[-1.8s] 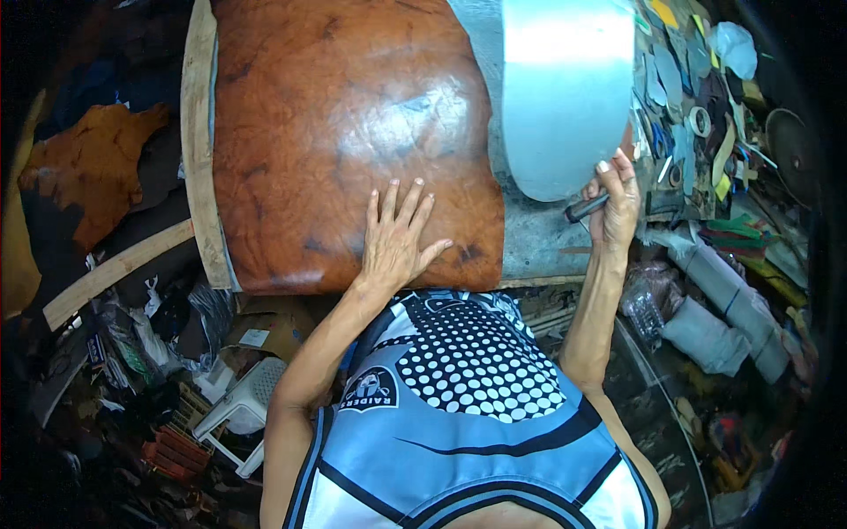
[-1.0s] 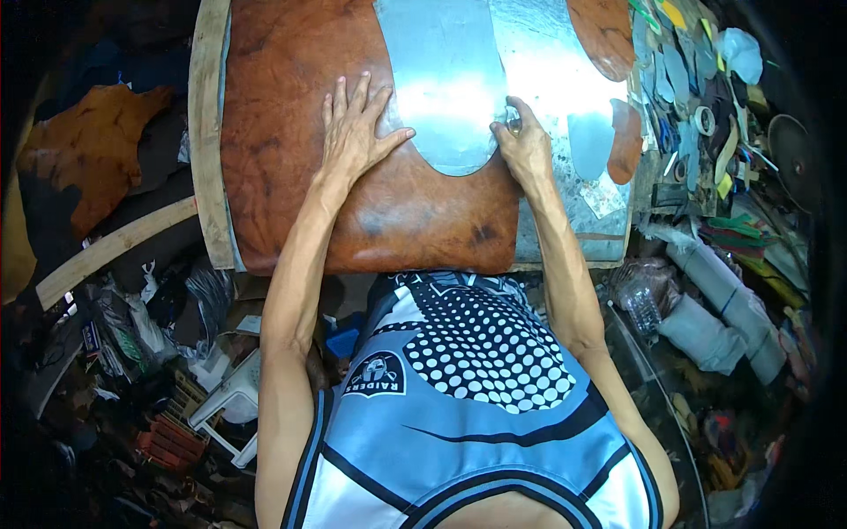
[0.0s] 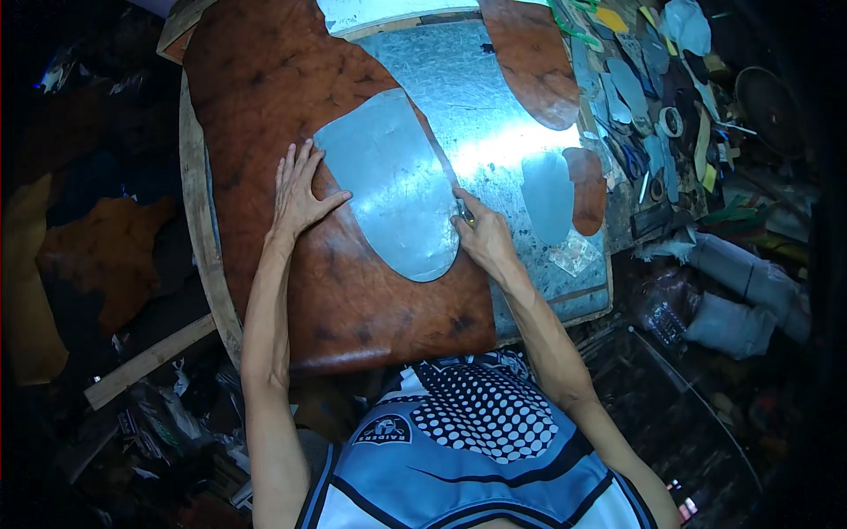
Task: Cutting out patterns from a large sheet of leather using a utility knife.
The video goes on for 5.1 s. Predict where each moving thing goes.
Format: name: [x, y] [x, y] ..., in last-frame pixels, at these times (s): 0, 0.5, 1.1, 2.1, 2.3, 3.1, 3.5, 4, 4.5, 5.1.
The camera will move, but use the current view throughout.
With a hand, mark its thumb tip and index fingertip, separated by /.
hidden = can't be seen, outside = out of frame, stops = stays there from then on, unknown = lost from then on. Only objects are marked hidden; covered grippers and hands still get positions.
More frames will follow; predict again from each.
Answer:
grey rounded pattern template: [393, 183] [479, 113] [341, 183] [400, 197] [401, 197] [401, 194] [403, 192] [402, 192] [402, 193] [402, 204]
utility knife: [464, 209] [560, 196] hidden [492, 260] [487, 266] [480, 267] [484, 267] [485, 266] [505, 331] [412, 268]
left hand: [345, 193]/[319, 147] [359, 175]/[324, 131] [357, 120]/[335, 82] [393, 291]/[378, 261] [391, 291]/[378, 265] [387, 290]/[377, 265] [389, 288]/[378, 262] [387, 285]/[376, 259] [379, 234]/[376, 216] [428, 153]/[400, 160]
right hand: [457, 218]/[460, 188] [545, 151]/[543, 144] [482, 32]/[477, 5] [481, 260]/[484, 234] [480, 267]/[480, 245] [482, 271]/[475, 246] [484, 273]/[477, 244] [484, 269]/[476, 246] [495, 290]/[483, 291] [411, 277]/[403, 244]

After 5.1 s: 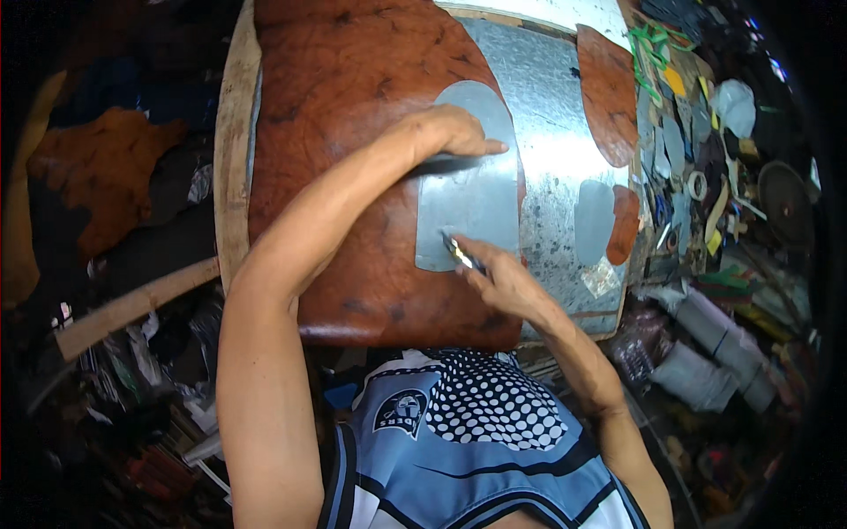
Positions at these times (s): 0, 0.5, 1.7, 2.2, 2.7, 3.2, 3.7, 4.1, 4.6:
utility knife: [464, 258] [438, 140] [429, 186] [426, 253] [428, 287] [431, 290] [448, 273] [493, 263] [510, 266]
left hand: [504, 150]/[467, 146] [520, 177]/[513, 141] [458, 176]/[467, 154] [432, 182]/[456, 158] [434, 181]/[460, 156] [443, 183]/[454, 173] [432, 235]/[469, 180] [427, 235]/[468, 180] [488, 235]/[464, 176]
right hand: [463, 266]/[459, 232] [433, 140]/[439, 137] [426, 189]/[432, 179] [426, 256]/[429, 239] [427, 290]/[433, 272] [433, 293]/[436, 274] [457, 277]/[445, 267] [502, 266]/[490, 258] [519, 269]/[508, 259]

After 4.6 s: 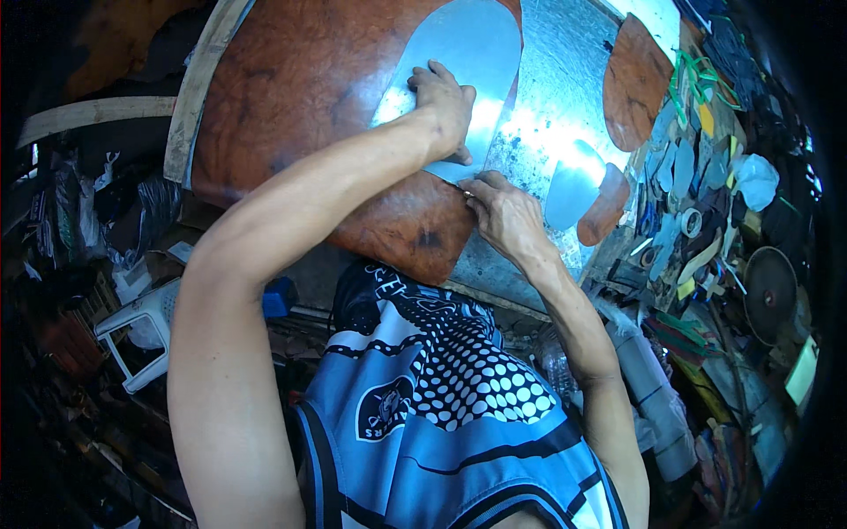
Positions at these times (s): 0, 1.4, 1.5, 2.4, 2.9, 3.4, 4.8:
utility knife: [467, 194] [512, 41] [464, 25] hidden hidden hidden [522, 22]
left hand: [454, 155]/[452, 87] [469, 160]/[460, 105] [467, 159]/[458, 106] [465, 166]/[452, 110] [465, 165]/[451, 110] [464, 168]/[466, 99] [462, 168]/[470, 92]
right hand: [476, 200]/[467, 186] [515, 52]/[509, 39] [473, 29]/[461, 18] [466, 7]/[452, 5] [468, 9]/[454, 5] [489, 5]/outside [525, 27]/[519, 18]

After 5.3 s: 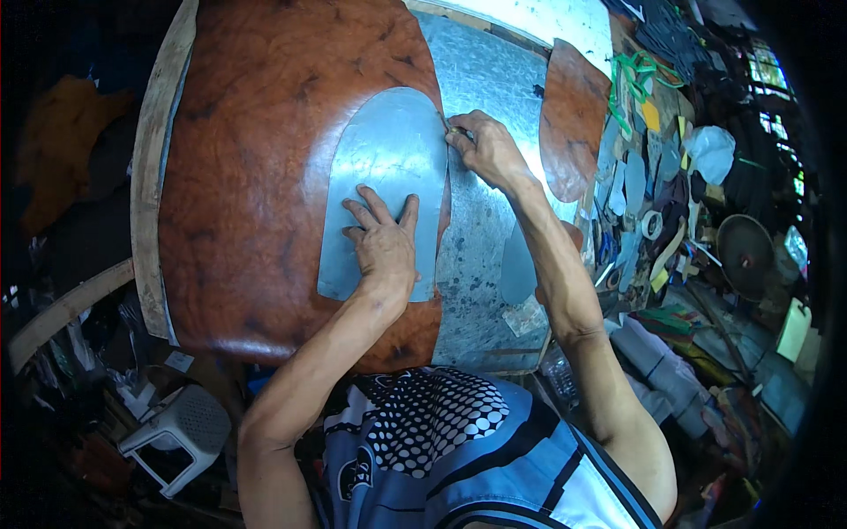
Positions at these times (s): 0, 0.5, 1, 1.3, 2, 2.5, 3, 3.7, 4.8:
grey rounded pattern template: [386, 192] [386, 192] [386, 192] [386, 192] [393, 202] [367, 124] stops
utility knife: [457, 132] [451, 248] [438, 311] [436, 312] [434, 287] [453, 288] [443, 281] [510, 295] [573, 288]
rounded brown leather piece with dark blotch: hidden hidden hidden hidden hidden [381, 220] [381, 220] [445, 235] [506, 87]
left hand: [413, 275]/[409, 194] [411, 274]/[408, 191] [410, 267]/[407, 185] [412, 266]/[408, 183] [383, 289]/[360, 237] [370, 242]/[333, 199] [373, 289]/[325, 258] [430, 338]/[437, 312] [497, 78]/[486, 55]
right hand: [452, 136]/[452, 127] [443, 218]/[450, 207] [435, 316]/[439, 304] [435, 321]/[441, 310] [458, 313]/[442, 283] [457, 301]/[459, 277] [434, 272]/[437, 250] [497, 309]/[498, 293] [591, 273]/[596, 271]

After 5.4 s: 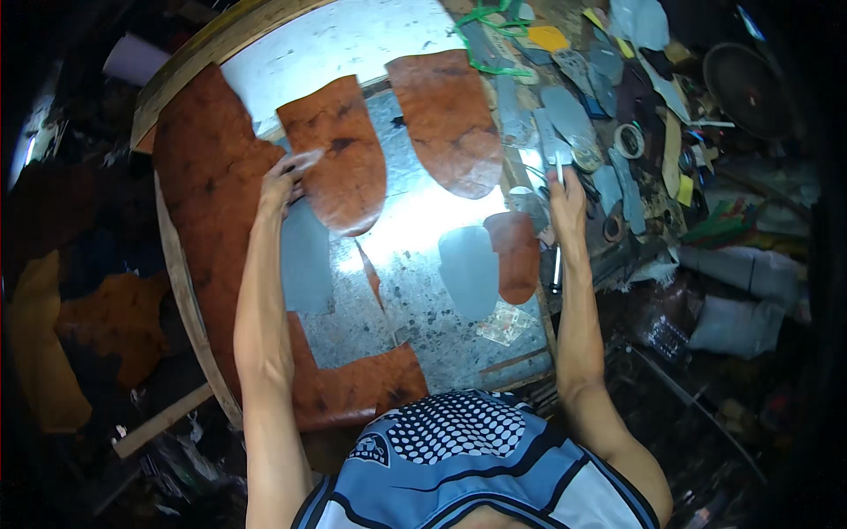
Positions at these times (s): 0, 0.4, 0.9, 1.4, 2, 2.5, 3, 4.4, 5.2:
rounded brown leather piece with dark blotch: [337, 155] [354, 171] [372, 166] [364, 171] [357, 171] [385, 171] [337, 157] [428, 174] [425, 177]
rounded brown leather piece: [447, 122] [447, 122] [447, 122] [447, 122] [447, 122] [446, 114] [384, 178] [436, 164] [431, 169]
white marking pen: [559, 168] [420, 142] [378, 184] [474, 135] [488, 138] [497, 120] [414, 183] [508, 150] [488, 163]
left hand: [300, 171]/[304, 160] [313, 180]/[312, 180] [331, 179]/[318, 188] [329, 183]/[318, 192] [325, 179]/[317, 188] [344, 178]/[347, 193] [364, 186]/[347, 179] [367, 182]/[383, 157] [379, 189]/[380, 173]
right hand: [552, 176]/[548, 177] [412, 157]/[413, 159] [367, 188]/[366, 187] [459, 136]/[458, 140] [481, 137]/[479, 141] [479, 121]/[479, 114] [395, 173]/[399, 178] [485, 150]/[496, 110] [474, 162]/[471, 134]

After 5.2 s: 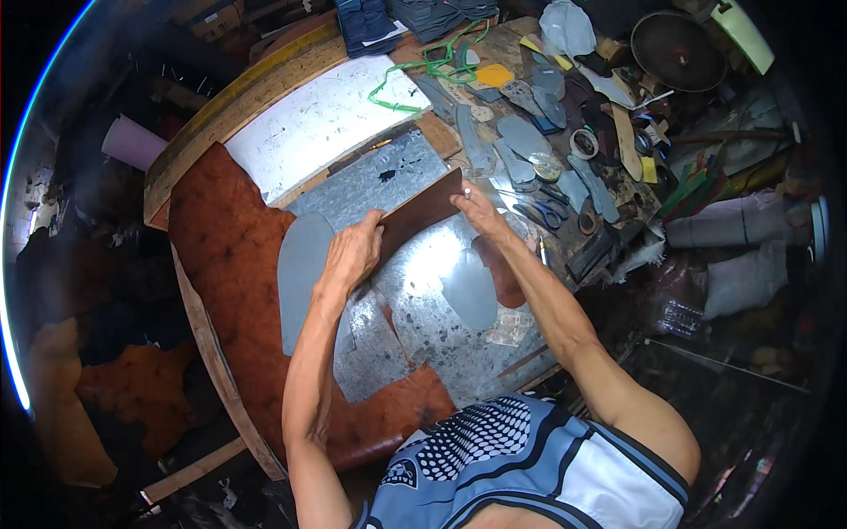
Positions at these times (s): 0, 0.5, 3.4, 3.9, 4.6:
grey rounded pattern template: [304, 278] [304, 278] [320, 274] [324, 277] [455, 424]
rounded brown leather piece: [420, 209] [377, 178] [388, 111] stops
white marking pen: [466, 193] [450, 242] hidden hidden hidden
left hand: [379, 229]/[377, 216] [353, 196]/[351, 185] [336, 315]/[292, 301] [305, 321]/[309, 311] [434, 353]/[431, 359]
right hand: [454, 194]/[447, 172] [430, 236]/[433, 213] unknown

